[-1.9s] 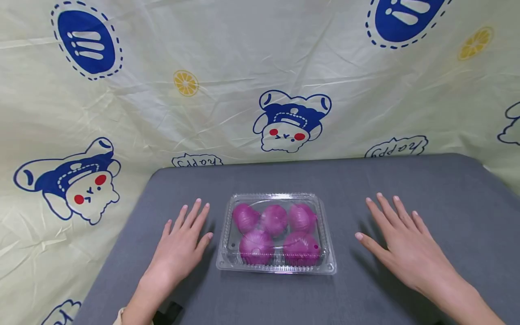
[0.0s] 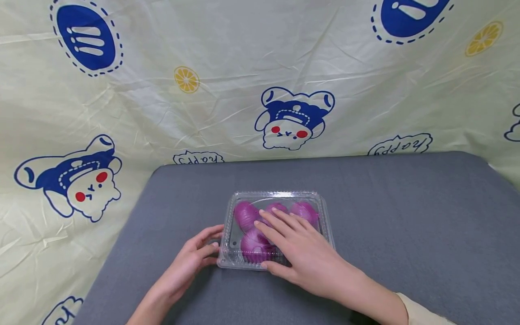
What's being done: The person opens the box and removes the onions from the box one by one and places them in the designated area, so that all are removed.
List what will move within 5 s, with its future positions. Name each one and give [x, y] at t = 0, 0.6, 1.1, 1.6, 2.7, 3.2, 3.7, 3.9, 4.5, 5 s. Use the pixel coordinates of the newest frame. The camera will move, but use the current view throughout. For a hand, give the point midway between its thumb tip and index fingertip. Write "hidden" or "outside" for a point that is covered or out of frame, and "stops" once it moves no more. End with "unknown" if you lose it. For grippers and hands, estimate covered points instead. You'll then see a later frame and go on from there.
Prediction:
right hand: [267, 243] [247, 253] [239, 252] [235, 250] [235, 256] [234, 254] [230, 250] [230, 249] [251, 244] [275, 240]

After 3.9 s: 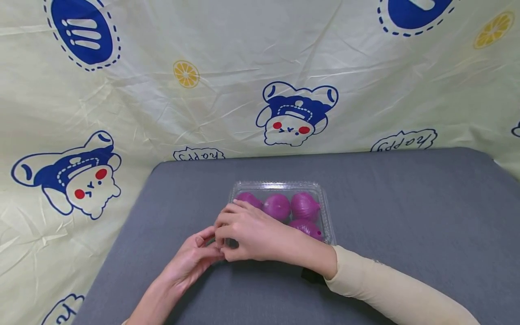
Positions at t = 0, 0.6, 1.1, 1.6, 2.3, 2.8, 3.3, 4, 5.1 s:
left hand: [238, 235] [238, 234] [238, 234] [237, 234] [245, 236] [248, 235] [245, 231] [246, 233] [250, 231]
right hand: [231, 247] [252, 242] [277, 238] [296, 233] [302, 235] [308, 236] [309, 234] [318, 237] [337, 156]

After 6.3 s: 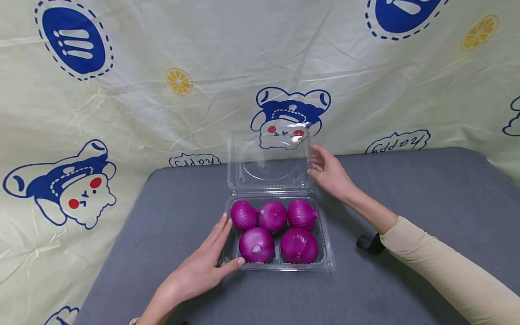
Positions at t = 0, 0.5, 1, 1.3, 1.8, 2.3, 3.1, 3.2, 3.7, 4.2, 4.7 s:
purple onion: [301, 215] [301, 215] [301, 215] [301, 215] [301, 215] [301, 215] [302, 212] [302, 212] [302, 210] [303, 207] [306, 204]
right hand: [318, 158] [315, 172] [316, 173] [319, 173] [321, 183] [316, 205] [305, 215] [305, 215] [307, 212] [307, 210] [309, 208]

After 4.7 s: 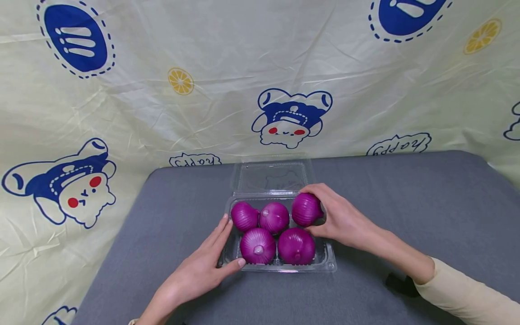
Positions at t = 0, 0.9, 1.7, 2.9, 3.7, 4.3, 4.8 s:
purple onion: [306, 209] [337, 203] [358, 211] [363, 213] stops
right hand: [310, 212] [339, 204] [362, 212] [368, 208] [333, 227] [311, 239] [305, 243]

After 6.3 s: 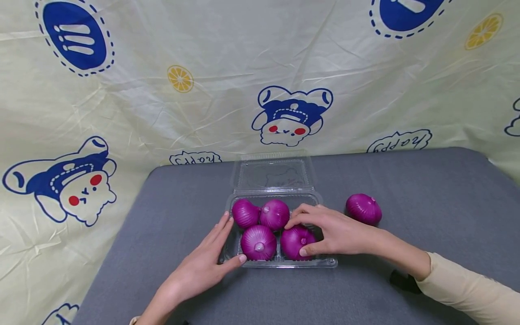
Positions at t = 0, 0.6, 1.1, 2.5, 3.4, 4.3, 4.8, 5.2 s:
large purple onion: [298, 243] [299, 242] [301, 236] [305, 225] [320, 211] [360, 203] [385, 200] [402, 200]
right hand: [301, 241] [303, 239] [303, 235] [307, 223] [323, 209] [362, 200] [389, 198] [403, 195]

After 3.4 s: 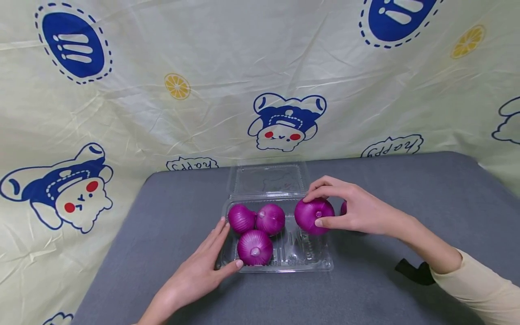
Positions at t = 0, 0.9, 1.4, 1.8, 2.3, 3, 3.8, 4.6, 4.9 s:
large purple onion: [314, 215] [353, 207] [378, 204] [394, 203] [398, 206] [394, 212] stops
right hand: [318, 213] [356, 204] [382, 202] [395, 198] [400, 199] [398, 204] [393, 206] [349, 215] [332, 218]

